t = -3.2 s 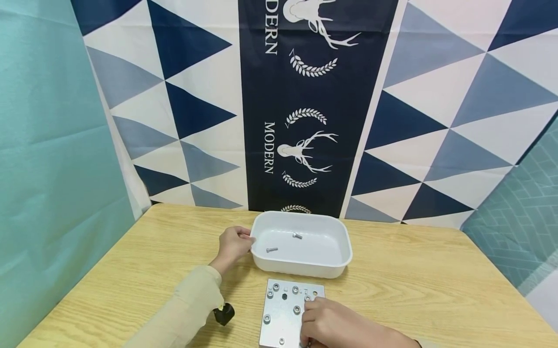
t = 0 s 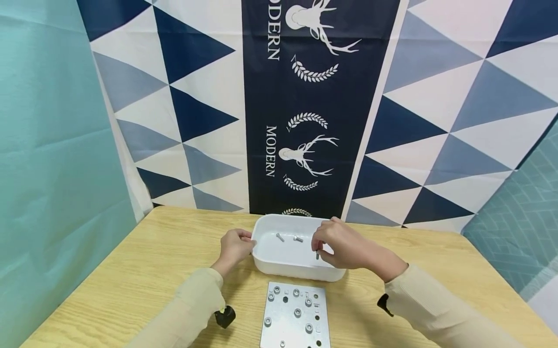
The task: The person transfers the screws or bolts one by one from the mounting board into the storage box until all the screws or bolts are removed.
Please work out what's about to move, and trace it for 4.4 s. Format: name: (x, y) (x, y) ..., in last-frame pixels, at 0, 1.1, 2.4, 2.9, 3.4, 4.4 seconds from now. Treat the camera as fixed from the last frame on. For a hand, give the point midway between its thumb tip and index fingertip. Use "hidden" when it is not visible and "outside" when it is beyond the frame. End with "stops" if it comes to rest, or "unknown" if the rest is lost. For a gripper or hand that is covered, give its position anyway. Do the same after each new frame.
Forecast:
small silver bolt: (317, 255) (309, 230) hidden (301, 239) stops
right hand: (326, 252) (318, 227) (314, 246) (305, 278) (304, 304) (304, 316)

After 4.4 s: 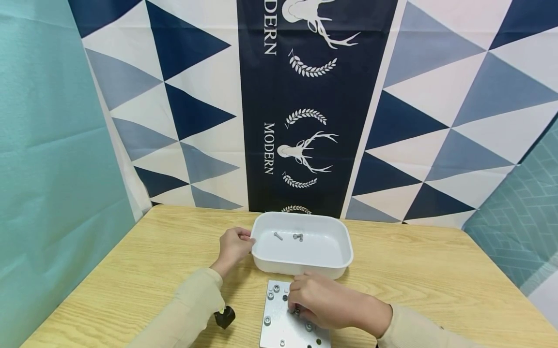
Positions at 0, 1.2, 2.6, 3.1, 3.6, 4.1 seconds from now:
silver socket-head bolt: (296, 310) (297, 310) (300, 282) (305, 273) (310, 261) (315, 250)
right hand: (304, 315) (305, 313) (309, 280) (315, 271) (320, 259) (325, 250)

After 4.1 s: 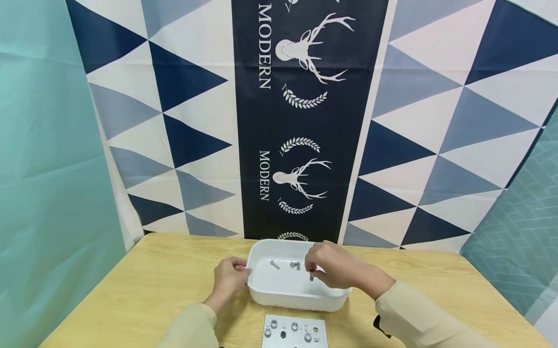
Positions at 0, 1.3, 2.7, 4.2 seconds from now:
silver socket-head bolt: (311, 276) (304, 264) stops
black bolt: (283, 334) (283, 334) (283, 332) (273, 325)
right hand: (321, 275) (321, 259) (293, 342) (284, 328)

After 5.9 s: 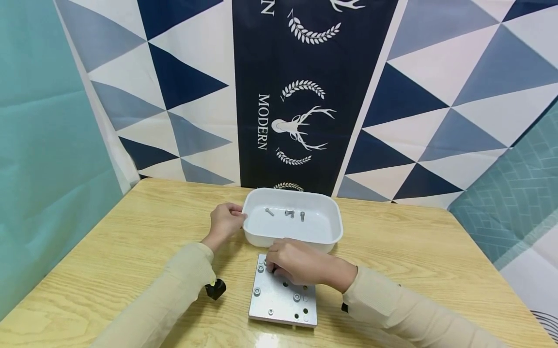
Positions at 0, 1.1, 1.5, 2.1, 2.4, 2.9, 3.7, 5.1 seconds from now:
black bolt: (274, 270) (273, 269) (273, 267) (274, 261) (276, 257) (283, 242) (290, 221) (283, 223)
right hand: (280, 273) (281, 271) (281, 269) (281, 264) (285, 259) (293, 241) (299, 220) (303, 199)

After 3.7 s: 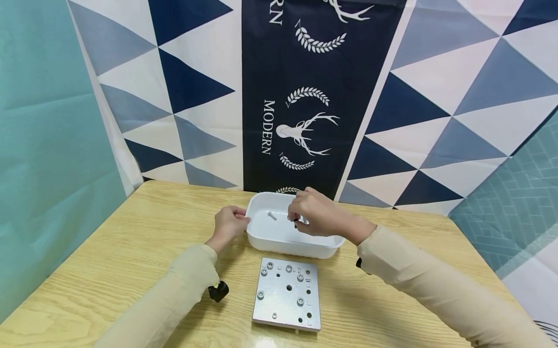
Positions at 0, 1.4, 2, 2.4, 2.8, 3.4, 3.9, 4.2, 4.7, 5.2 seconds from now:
right hand: (303, 223) (306, 203) (308, 220) (308, 241) (304, 259) (297, 270) (297, 273) (296, 272) (296, 271) (297, 266)

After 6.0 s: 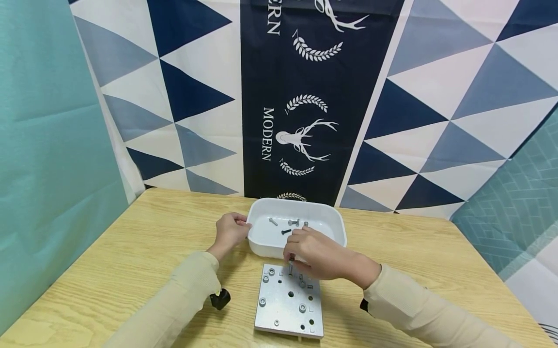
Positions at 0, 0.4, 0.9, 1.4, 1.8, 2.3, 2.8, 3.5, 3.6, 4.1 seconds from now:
silver socket-head bolt: (290, 268) (290, 260) (288, 246) (288, 233) (289, 232) (290, 227) (291, 238) stops
right hand: (298, 262) (297, 256) (297, 243) (298, 231) (297, 226) (297, 220) (295, 219) (301, 244) (301, 250) (293, 276)

